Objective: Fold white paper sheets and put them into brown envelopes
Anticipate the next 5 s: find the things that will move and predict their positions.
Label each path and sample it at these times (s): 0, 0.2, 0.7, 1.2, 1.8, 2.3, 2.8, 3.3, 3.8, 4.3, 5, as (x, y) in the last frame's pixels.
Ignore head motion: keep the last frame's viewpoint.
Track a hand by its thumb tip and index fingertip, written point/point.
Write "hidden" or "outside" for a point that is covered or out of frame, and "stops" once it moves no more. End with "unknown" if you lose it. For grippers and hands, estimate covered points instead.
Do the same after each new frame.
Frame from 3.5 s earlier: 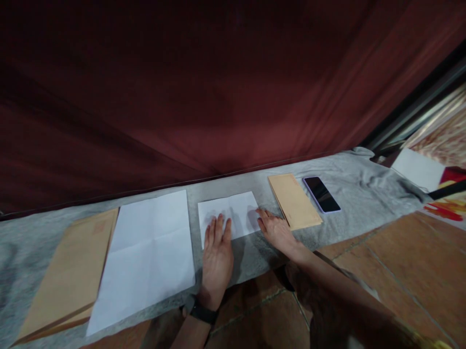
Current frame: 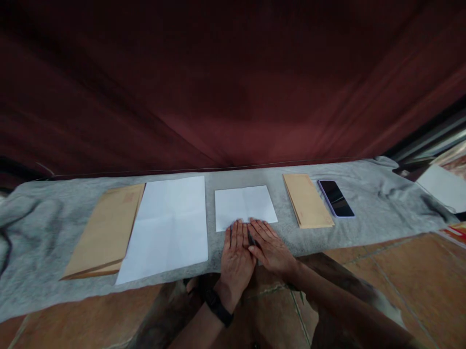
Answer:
left hand: (249, 249)/(249, 226) (252, 249)/(244, 226) (256, 250)/(239, 226) (250, 250)/(238, 227) (235, 253)/(237, 228) (234, 252)/(236, 228) (235, 253)/(236, 228) (235, 254)/(236, 229) (236, 254)/(237, 229) (234, 253)/(236, 228) (239, 237)/(237, 225)
right hand: (250, 249)/(247, 227) (253, 248)/(249, 226) (262, 243)/(261, 222) (269, 241)/(267, 223) (244, 246)/(242, 245) (244, 246)/(242, 243) (251, 253)/(248, 256) (248, 245)/(244, 244) (246, 247)/(243, 241) (256, 300)/(257, 296) (244, 243)/(241, 224)

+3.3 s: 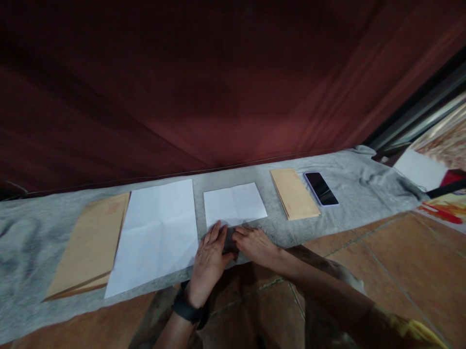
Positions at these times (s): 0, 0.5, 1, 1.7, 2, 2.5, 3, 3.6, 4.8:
folded white paper sheet: (234, 206) (234, 206) (234, 205) (235, 204) (235, 206) (234, 206) (236, 210) (240, 219) (228, 223)
left hand: (228, 253)/(228, 229) (228, 253)/(228, 229) (227, 253)/(227, 228) (229, 236)/(227, 224) (224, 235)/(218, 225) (219, 231)/(215, 220) (214, 224)/(205, 208) (209, 214)/(200, 205) (216, 225)/(214, 222)
right hand: (240, 243)/(235, 243) (237, 245)/(235, 239) (249, 294)/(250, 291) (235, 242)/(232, 223) (246, 237)/(246, 216) (257, 230)/(257, 213) (260, 210)/(260, 205) (269, 205)/(263, 202) (253, 208)/(249, 201)

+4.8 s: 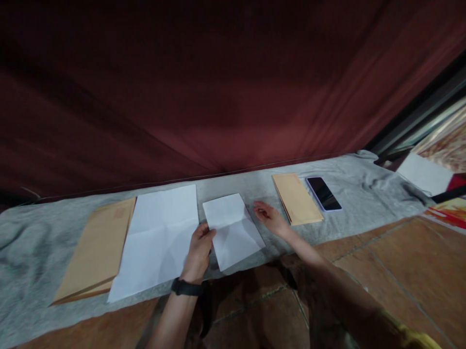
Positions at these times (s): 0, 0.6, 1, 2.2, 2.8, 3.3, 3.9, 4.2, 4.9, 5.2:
folded white paper sheet: (231, 228) (234, 226) (234, 227) (239, 216) (235, 228) (236, 231) (237, 231) (236, 230) (235, 219) (234, 219)
left hand: (219, 230)/(217, 227) (220, 231)/(216, 221) (217, 229)/(215, 221) (220, 222)/(218, 225) (223, 230)/(218, 234) (223, 231)/(219, 233) (222, 232)/(217, 231) (212, 241)/(223, 233) (223, 234)/(223, 237) (221, 232)/(220, 240)
right hand: (255, 213)/(252, 206) (265, 231)/(249, 221) (265, 235)/(247, 227) (264, 205)/(263, 211) (255, 222)/(252, 207) (263, 232)/(248, 222) (264, 239)/(247, 233) (261, 235)/(250, 232) (255, 226)/(256, 229) (255, 225)/(258, 228)

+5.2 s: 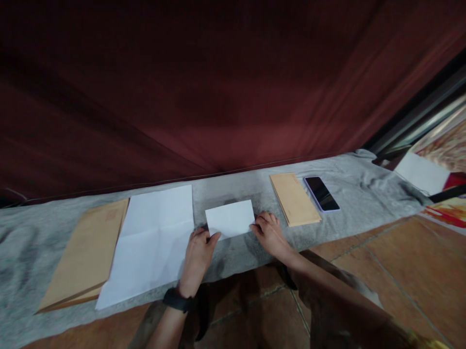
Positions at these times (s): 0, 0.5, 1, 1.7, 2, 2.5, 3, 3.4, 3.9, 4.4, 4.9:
left hand: (217, 234)/(216, 242) (216, 234)/(213, 243) (216, 234)/(212, 242) (217, 235)/(212, 242) (217, 234)/(212, 243) (217, 234)/(212, 243) (217, 234)/(212, 243) (217, 234)/(212, 242) (215, 233)/(208, 229) (258, 254)/(248, 231) (260, 256)/(241, 232)
right hand: (252, 226)/(255, 229) (253, 225)/(255, 226) (255, 224)/(256, 224) (255, 224)/(255, 223) (255, 224)/(255, 224) (255, 225)/(254, 219) (254, 226)/(247, 213) stops

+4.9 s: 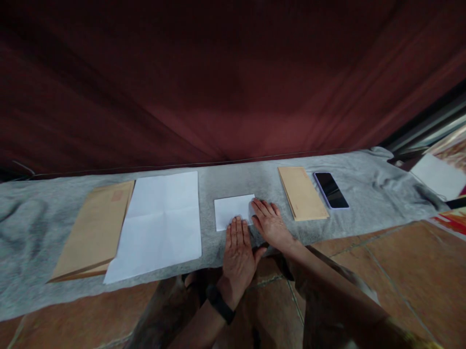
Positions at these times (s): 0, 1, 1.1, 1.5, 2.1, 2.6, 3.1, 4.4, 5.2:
left hand: (263, 247)/(246, 222) (253, 249)/(231, 226) (252, 250)/(231, 226) (240, 249)/(234, 225) (244, 250)/(234, 226) (248, 250)/(233, 227) (252, 249)/(232, 225) (241, 249)/(238, 225) (246, 251)/(224, 228)
right hand: (254, 218)/(251, 205) (255, 218)/(251, 204) (254, 218)/(251, 204) (234, 247)/(232, 226) (241, 250)/(240, 226) (249, 247)/(248, 223) (255, 246)/(256, 222) (241, 250)/(247, 224) (248, 246)/(254, 222)

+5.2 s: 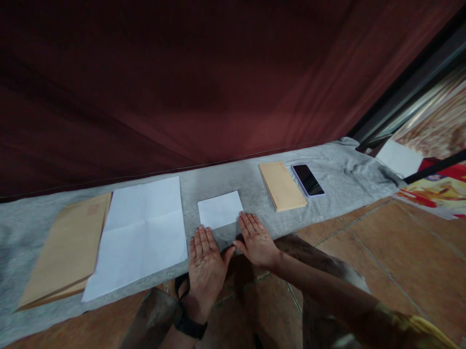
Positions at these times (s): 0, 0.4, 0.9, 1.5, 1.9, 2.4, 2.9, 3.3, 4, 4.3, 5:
left hand: (231, 247)/(208, 227) (240, 245)/(235, 222) (243, 243)/(224, 223) (228, 245)/(219, 225) (227, 246)/(218, 225) (230, 249)/(217, 229) (238, 243)/(230, 223) (230, 246)/(228, 223) (229, 247)/(224, 225) (233, 248)/(221, 227) (234, 249)/(217, 227)
right hand: (235, 243)/(238, 219) (241, 239)/(237, 220) (242, 237)/(238, 220) (221, 242)/(216, 226) (222, 245)/(219, 225) (231, 244)/(227, 225) (237, 240)/(228, 224) (228, 236)/(217, 223) (230, 244)/(225, 223) (234, 243)/(228, 222) (242, 240)/(236, 219)

